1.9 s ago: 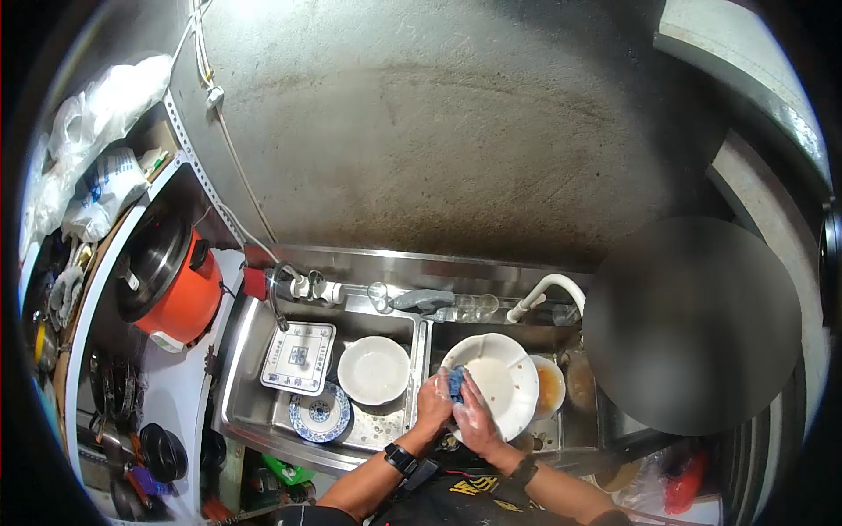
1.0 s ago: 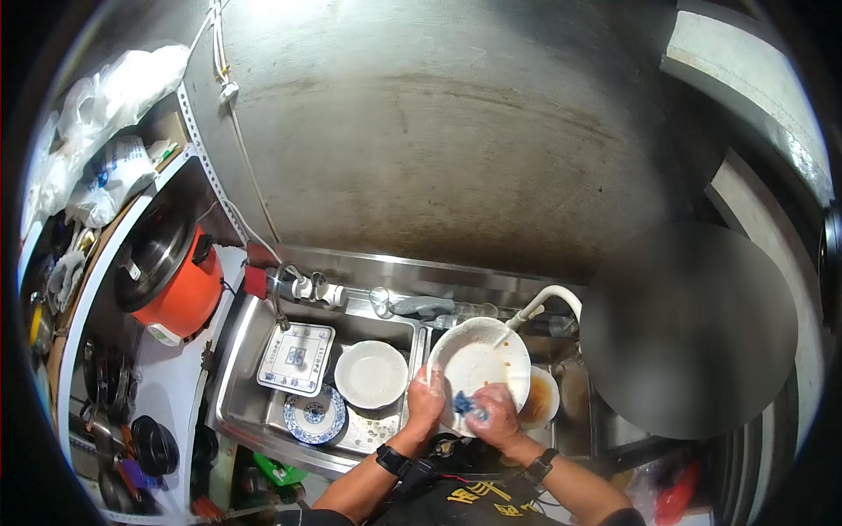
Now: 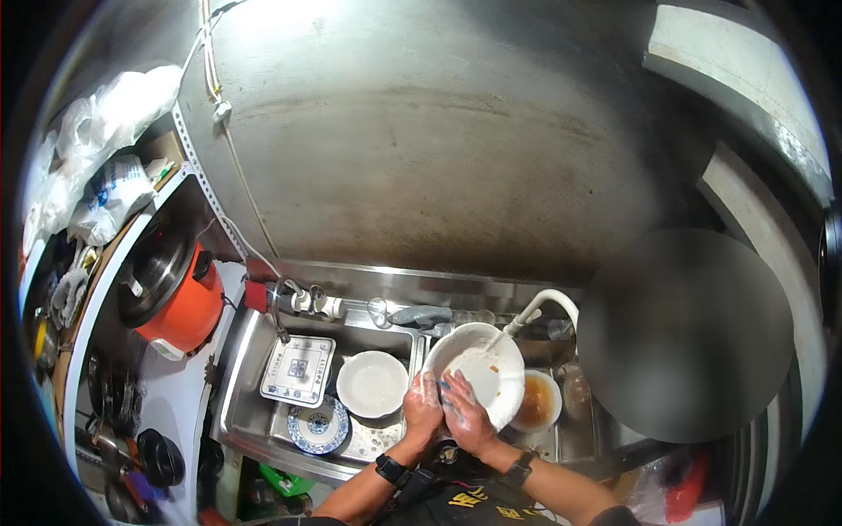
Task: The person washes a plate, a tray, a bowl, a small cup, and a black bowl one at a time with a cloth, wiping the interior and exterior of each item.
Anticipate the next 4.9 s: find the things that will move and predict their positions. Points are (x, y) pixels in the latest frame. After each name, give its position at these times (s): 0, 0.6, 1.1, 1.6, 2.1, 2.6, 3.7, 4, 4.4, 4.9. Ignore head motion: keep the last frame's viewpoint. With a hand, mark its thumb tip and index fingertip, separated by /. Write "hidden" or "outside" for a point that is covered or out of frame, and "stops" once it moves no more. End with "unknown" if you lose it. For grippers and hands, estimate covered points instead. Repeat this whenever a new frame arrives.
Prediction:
blue dishcloth: (446, 389) (440, 404) (432, 378) (531, 370) (542, 412) (525, 373) (502, 364) (508, 382) (507, 390) (534, 455)
large white bowl: (474, 377) (463, 372) (479, 382) (475, 384) (497, 386) (506, 406) (482, 405) (487, 369) (452, 393) (396, 361)
left hand: (432, 376)/(437, 374) (418, 374)/(423, 375) (429, 379)/(439, 379) (425, 378)/(432, 378) (489, 430)/(488, 411) (494, 408)/(490, 411) (454, 400)/(458, 392) (462, 373)/(464, 379) (420, 382)/(421, 387) (403, 372)/(388, 363)
right hand: (452, 404)/(447, 383) (450, 410)/(444, 390) (441, 396)/(442, 374) (529, 376)/(529, 366) (535, 391)/(535, 375) (531, 355)/(522, 360) (508, 369)/(509, 357) (500, 389)/(514, 373) (504, 394)/(507, 386) (534, 437)/(532, 443)

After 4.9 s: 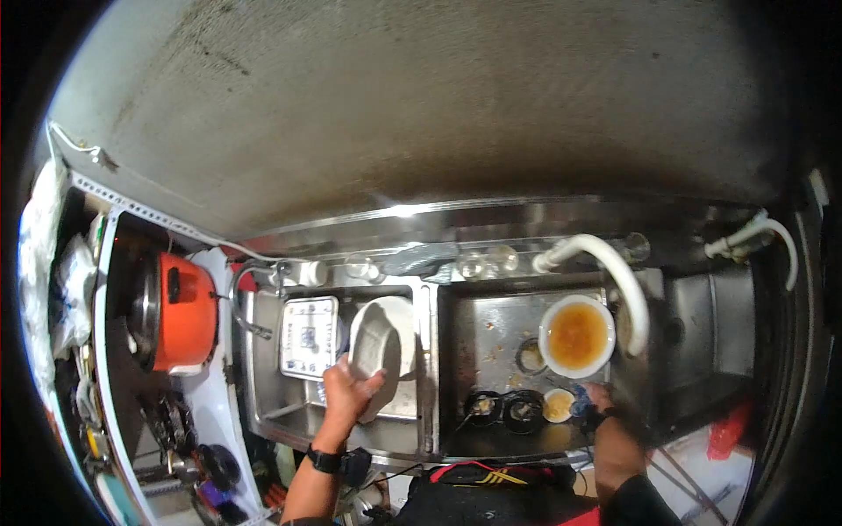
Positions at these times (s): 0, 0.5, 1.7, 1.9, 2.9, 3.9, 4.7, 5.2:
blue dishcloth: (579, 402) (585, 390) (559, 461) (547, 435) (440, 455) (554, 445) (538, 358) (433, 480)
large white bowl: (576, 335) (578, 336) (504, 409) (469, 406) (456, 425) (477, 397) (502, 430) (450, 385)
left hand: (383, 374)/(366, 361) (400, 361)/(400, 357) (452, 400)/(465, 392) (424, 407)/(430, 395) (384, 425)/(393, 399) (397, 405)/(410, 386) (469, 464)/(468, 459) (375, 393)/(403, 402)
right hand: (580, 381)/(578, 387) (585, 367)/(580, 372) (559, 434)/(557, 433) (555, 416)/(554, 409) (448, 455)/(434, 436) (562, 413)/(565, 390) (544, 346)/(544, 338) (443, 484)/(434, 482)

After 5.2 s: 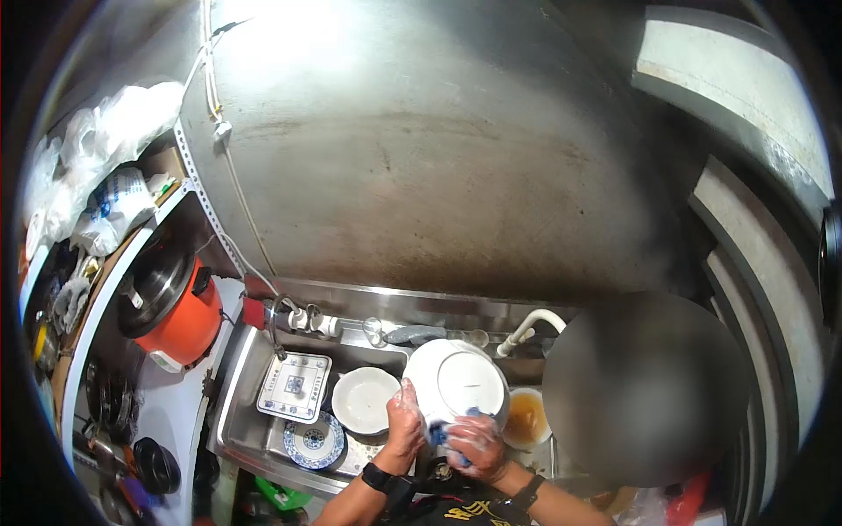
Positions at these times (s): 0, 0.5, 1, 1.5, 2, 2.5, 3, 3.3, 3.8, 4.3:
blue dishcloth: (450, 439) (449, 387) (495, 389) (507, 439) (526, 465) (530, 461) (523, 447) (527, 437) (529, 463) (463, 423)
large white bowl: (455, 387) (460, 416) (466, 388) (412, 408) (386, 386) (373, 393) (366, 397) stops
large white bowl: (525, 418) (525, 418) (525, 418) (525, 418) (525, 418) (523, 413) (517, 396) (520, 393) (493, 406) (457, 433)
left hand: (407, 382)/(425, 391) (435, 413)/(439, 407) (450, 391)/(449, 395) (393, 404)/(388, 397) (389, 405)/(384, 394) (389, 411)/(390, 407) (388, 420)/(389, 414) (386, 411)/(385, 403) (459, 420)/(465, 424) (436, 423)/(436, 422)
right hand: (456, 446)/(453, 437) (456, 407)/(452, 393) (481, 398)/(494, 380) (510, 418)/(510, 420) (530, 448)/(524, 456) (531, 446)/(524, 451) (530, 432)/(526, 435) (535, 422)/(533, 424) (532, 440)/(529, 440) (464, 412)/(472, 390)

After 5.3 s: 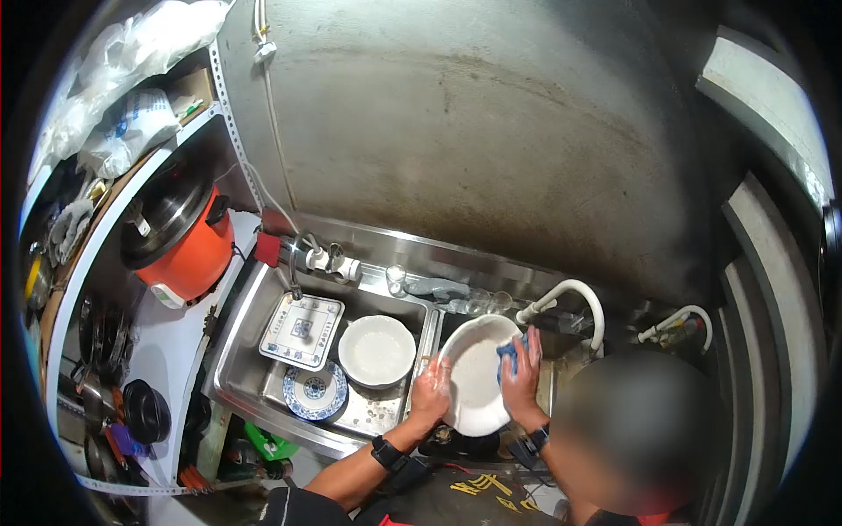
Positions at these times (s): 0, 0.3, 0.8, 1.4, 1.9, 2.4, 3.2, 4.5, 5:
blue dishcloth: (510, 352) (459, 397) (462, 388) (542, 395) (551, 381) (516, 357) (494, 359) (528, 432) (540, 418)
large white bowl: (479, 375) (488, 369) (496, 378) (487, 370) (502, 369) (497, 392) (486, 383) (385, 339) (379, 347)
left hand: (447, 365)/(447, 355) (443, 365)/(441, 359) (450, 365)/(458, 364) (438, 366)/(444, 359) (494, 416)/(498, 404) (491, 385)/(488, 389) (465, 366)/(466, 372) (396, 363)/(391, 352) (394, 375)/(396, 372)
right hand: (502, 362)/(507, 344) (462, 398)/(458, 382) (461, 387)/(460, 372) (540, 386)/(541, 370) (544, 374)/(551, 356) (518, 347)/(517, 346) (493, 368)/(491, 358) (527, 417)/(524, 420) (545, 411)/(540, 410)

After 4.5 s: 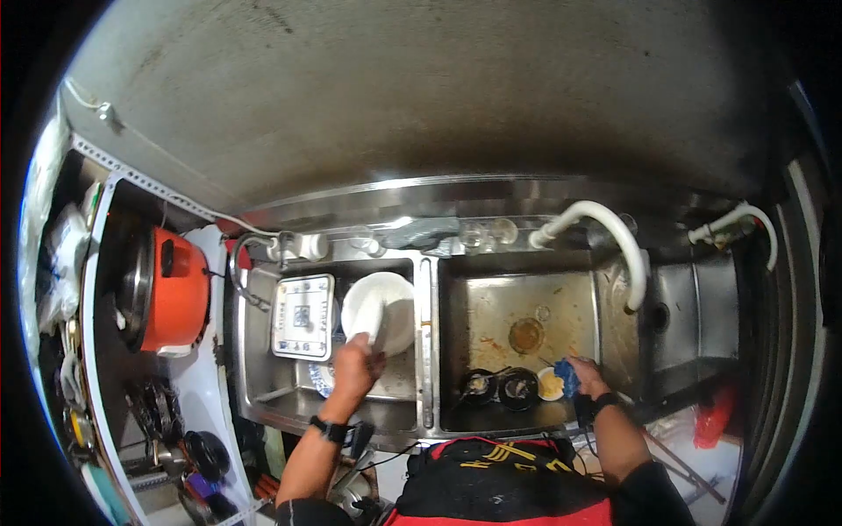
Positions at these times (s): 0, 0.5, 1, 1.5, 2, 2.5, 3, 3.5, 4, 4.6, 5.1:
blue dishcloth: (567, 377) (573, 378) (576, 383) (610, 372) (607, 370) (553, 360) (530, 399) (533, 407) (567, 407) (548, 391) (530, 360)
small black bowl: (517, 387) (517, 387) (517, 387) (517, 385) (529, 385) (549, 378) (539, 342) (530, 362) (541, 381) (527, 374) (514, 359)
left hand: (380, 356)/(370, 345) (399, 348)/(400, 343) (415, 354)/(418, 349) (517, 402)/(516, 399) (538, 378)/(533, 380) (560, 417)/(548, 421) (505, 359)/(520, 363) (501, 357)/(511, 366) (536, 388)/(535, 376) (535, 418)/(518, 368) (513, 414)/(518, 365)
right hand: (565, 359)/(562, 362) (578, 369)/(573, 366) (583, 369)/(578, 366) (623, 354)/(612, 349) (610, 363)/(610, 351) (558, 342)/(548, 344) (521, 436)/(527, 425) (554, 409)/(553, 396) (566, 363)/(536, 379) (546, 365)/(523, 370) (518, 395)/(520, 377)

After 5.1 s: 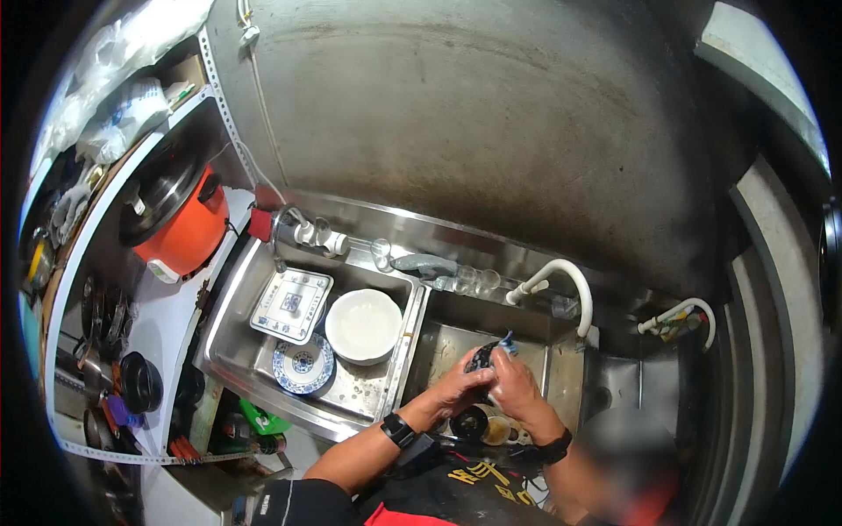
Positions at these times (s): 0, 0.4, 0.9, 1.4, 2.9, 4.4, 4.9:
blue dishcloth: (504, 346) (525, 356) (502, 371) (487, 383) (536, 412) (525, 364) (523, 344)
small black bowl: (483, 364) (460, 351) (481, 369) (472, 366) (365, 395) hidden hidden
small black bowl: (430, 413) (430, 413) (430, 413) (430, 413) (430, 413) (484, 365) (475, 347)
left hand: (491, 371)/(493, 351) (433, 348)/(467, 336) (495, 396)/(489, 344) (479, 372)/(482, 349) (353, 381)/(350, 379) (494, 371)/(496, 365) (474, 342)/(481, 344)
right hand: (490, 374)/(493, 359) (540, 365)/(534, 346) (493, 380)/(488, 360) (488, 384)/(479, 374) (543, 414)/(542, 401) (519, 372)/(533, 362) (498, 363)/(505, 351)

